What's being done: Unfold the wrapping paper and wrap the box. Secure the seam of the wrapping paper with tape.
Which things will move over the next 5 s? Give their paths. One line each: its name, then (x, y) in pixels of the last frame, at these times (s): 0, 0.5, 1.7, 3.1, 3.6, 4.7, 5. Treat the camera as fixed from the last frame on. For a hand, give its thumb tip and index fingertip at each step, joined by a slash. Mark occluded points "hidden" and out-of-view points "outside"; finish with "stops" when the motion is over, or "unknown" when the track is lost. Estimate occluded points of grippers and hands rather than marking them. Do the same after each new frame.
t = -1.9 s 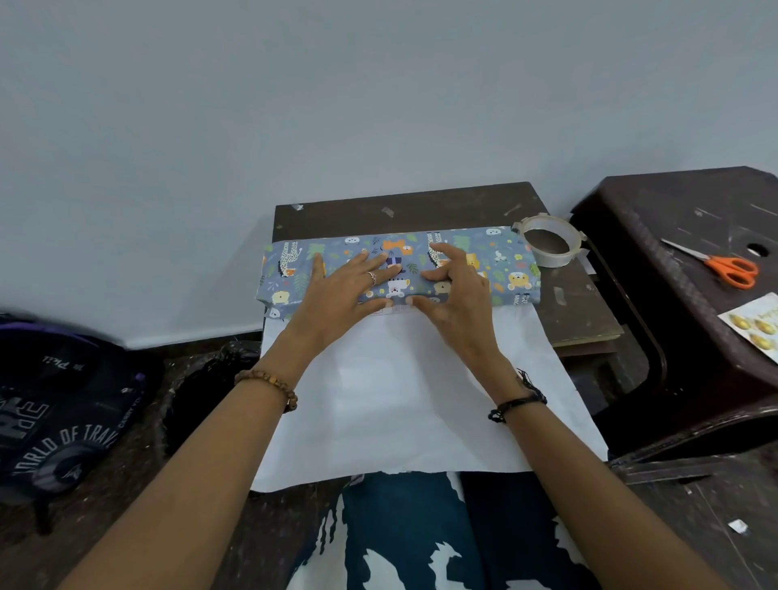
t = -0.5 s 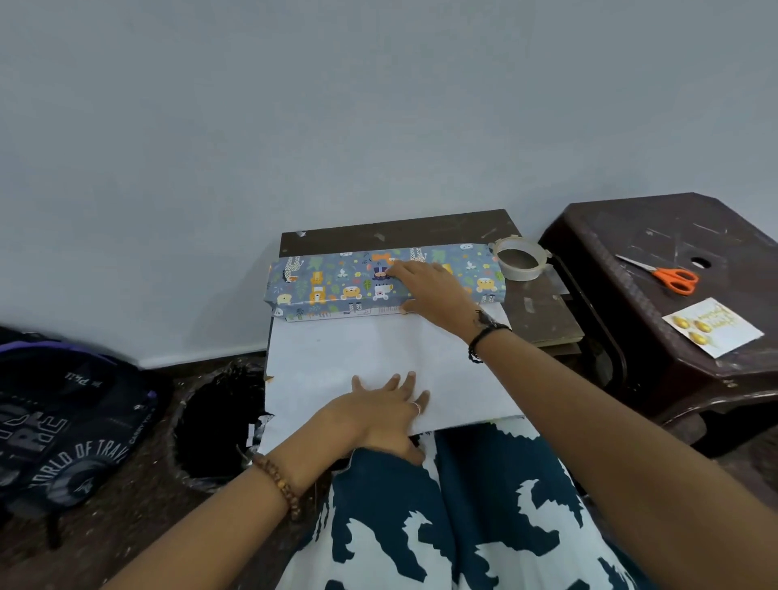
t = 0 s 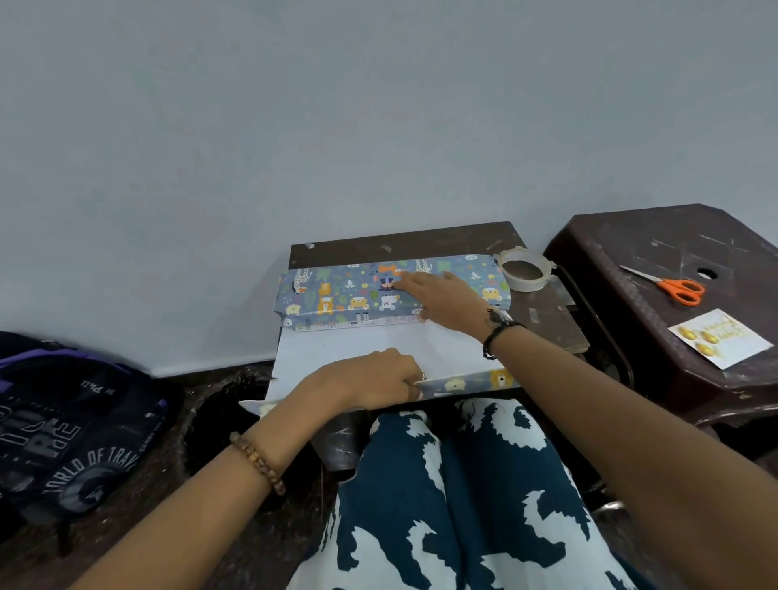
box in blue animal-print wrapping paper: (389, 292) (392, 291) (400, 283) (408, 273) (392, 297) (365, 309) (394, 319)
left hand: (420, 386)/(398, 391) (420, 397)/(398, 398) (379, 239)/(389, 226) (407, 271)/(386, 287) (397, 306)/(390, 317) (341, 285)/(336, 286) (355, 308)/(366, 295)
right hand: (422, 308)/(395, 277) (431, 298)/(399, 271) (436, 250)/(452, 249) (450, 276)/(451, 267) (425, 318)/(423, 318) (394, 355)/(384, 326) (441, 314)/(428, 304)

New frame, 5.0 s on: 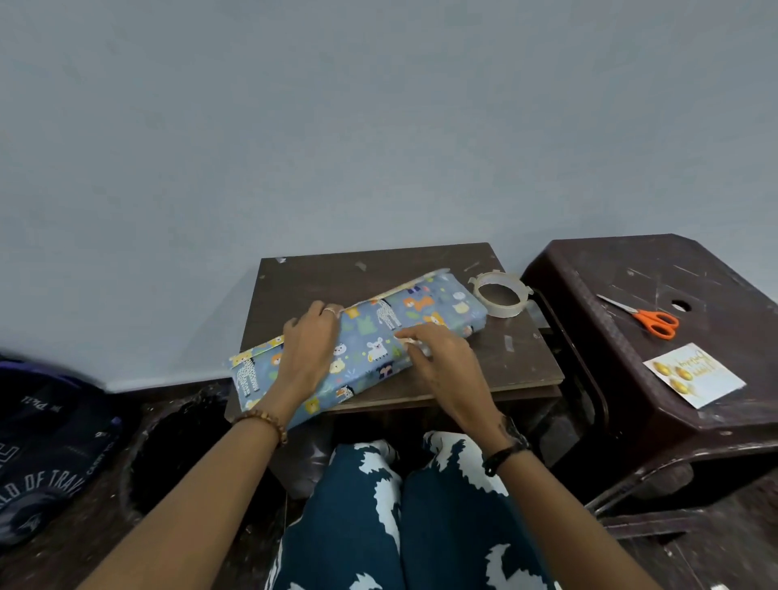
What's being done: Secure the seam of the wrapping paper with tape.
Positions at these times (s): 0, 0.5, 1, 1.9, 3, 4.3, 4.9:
box in blue animal-print wrapping paper: (362, 344) (383, 364) (383, 368) (388, 367) (389, 370) (385, 368) (379, 368)
roll of clear tape: (500, 294) (500, 294) (500, 294) (500, 294) (499, 287) (459, 268) (458, 278)
left hand: (322, 329)/(335, 316) (359, 324)/(366, 322) (374, 334)/(377, 309) (385, 336)/(381, 309) (390, 341)/(394, 319) (368, 340)/(369, 343) (355, 338)/(359, 316)
right hand: (410, 341)/(397, 331) (406, 328)/(399, 297) (406, 328)/(401, 327) (369, 378)/(391, 343) (464, 289)/(464, 291) (448, 287)/(433, 264) (384, 325)/(379, 294)

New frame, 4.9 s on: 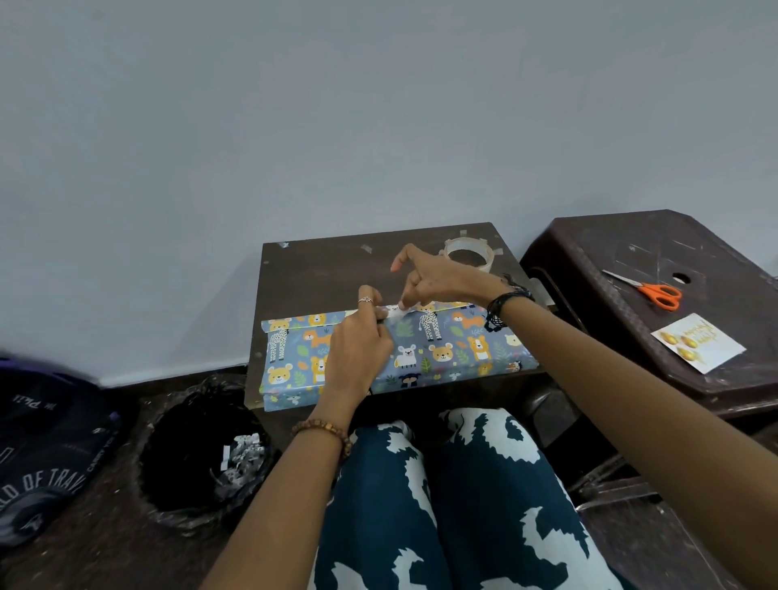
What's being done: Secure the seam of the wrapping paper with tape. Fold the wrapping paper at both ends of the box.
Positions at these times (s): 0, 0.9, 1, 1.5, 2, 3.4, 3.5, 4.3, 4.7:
box in blue animal-print wrapping paper: (399, 349) (397, 350) (398, 349) (398, 349) (400, 348) (365, 296) (368, 300) (369, 312) (366, 312)
left hand: (373, 320)/(376, 298) (374, 326)/(387, 323) (376, 325)/(388, 326) (374, 330)/(386, 333) (373, 329)/(383, 329) (353, 293)/(320, 279) (353, 295)/(321, 281) (382, 334)/(362, 327) (410, 367)/(367, 340)
right hand: (402, 306)/(394, 275) (404, 308)/(390, 277) (404, 308)/(393, 275) (405, 309)/(402, 289) (409, 331)/(403, 298) (420, 320)/(400, 327) (421, 328)/(401, 335) (419, 339)/(407, 346) (423, 342)/(413, 340)

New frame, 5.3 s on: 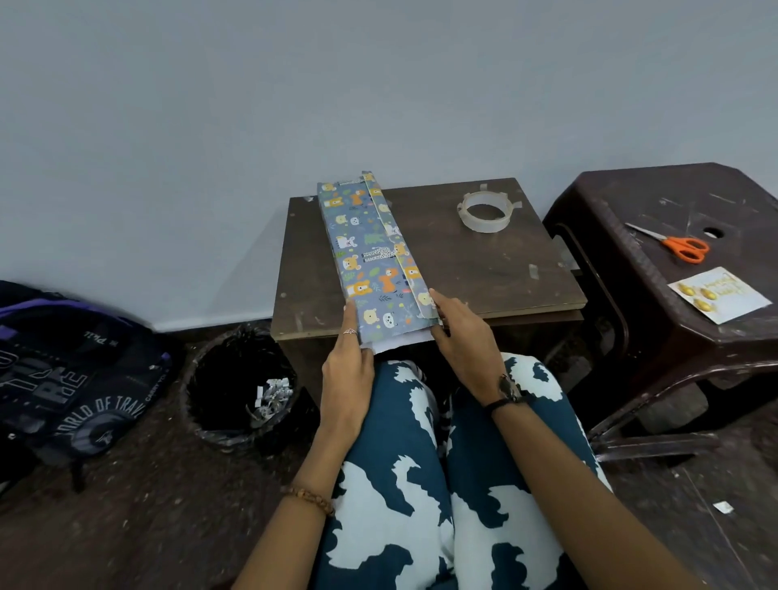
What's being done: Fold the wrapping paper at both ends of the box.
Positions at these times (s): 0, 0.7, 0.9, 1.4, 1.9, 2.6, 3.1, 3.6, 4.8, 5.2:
left hand: (361, 347)/(346, 296) (368, 340)/(368, 320) (367, 339)/(366, 330) (331, 350)/(365, 317) (364, 336)/(362, 312) (368, 337)/(366, 320) (358, 334)/(372, 337) (355, 334)/(368, 339) (380, 353)/(372, 331) (370, 333)/(370, 332)
right hand: (437, 317)/(430, 284) (442, 318)/(435, 321) (441, 319)/(437, 324) (456, 314)/(434, 301) (433, 316)/(424, 292) (421, 319)/(422, 294) (442, 322)/(424, 296) (442, 312)/(434, 320) (433, 308)/(432, 301) (431, 312)/(428, 306)

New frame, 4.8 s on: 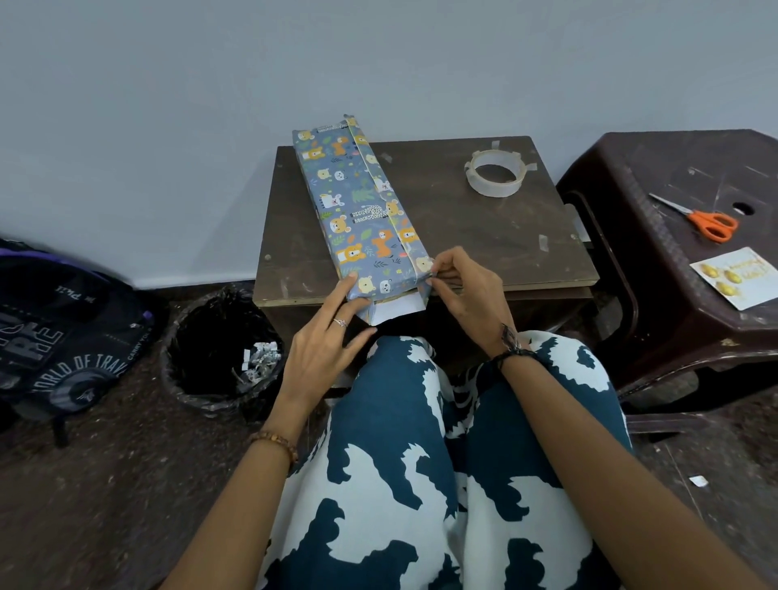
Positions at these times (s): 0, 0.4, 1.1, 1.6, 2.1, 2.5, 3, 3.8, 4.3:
box in blue animal-print wrapping paper: (360, 214) (361, 211) (366, 210) (368, 208) stops
left hand: (374, 326)/(365, 302) (363, 304)/(363, 302) (358, 304)/(364, 303) (411, 299)/(408, 278) (409, 300)/(412, 288) (424, 294)/(419, 264) (412, 281)/(425, 261) (425, 272)/(424, 257) (418, 272)/(417, 263)
right hand: (434, 279)/(434, 272) (431, 284)/(428, 277) (434, 282)/(434, 285) (436, 279)/(435, 282) (437, 297)/(437, 292) (451, 295)/(440, 290) (427, 282)/(433, 266) (435, 277)/(435, 266) (436, 293)/(440, 286)

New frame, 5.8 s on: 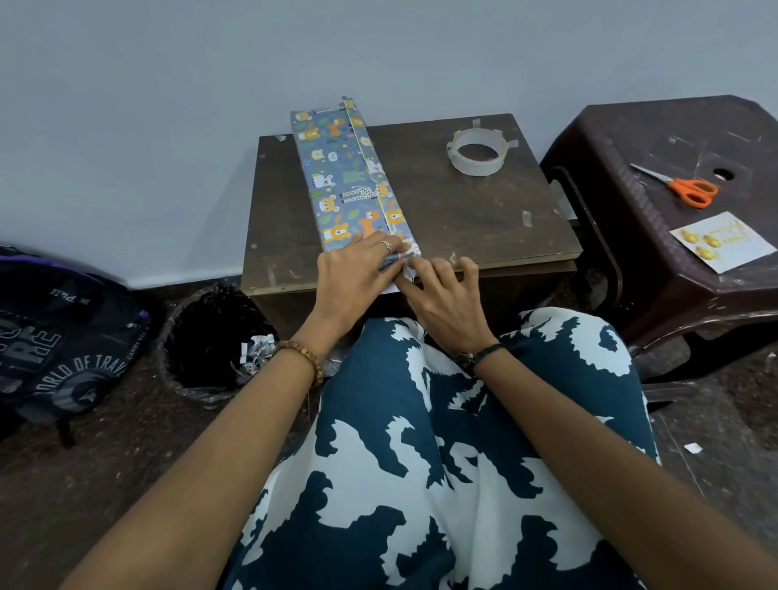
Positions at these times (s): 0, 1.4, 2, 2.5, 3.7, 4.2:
left hand: (406, 252)/(401, 243) (405, 253)/(397, 244) (405, 255)/(396, 248) (405, 256)/(397, 247) (403, 268)/(400, 242) (392, 260)/(394, 242)
right hand: (419, 276)/(405, 267) (429, 303)/(411, 276) (402, 300)/(402, 288) (408, 270)/(416, 272) (409, 273)/(438, 263) (421, 275)/(417, 263)

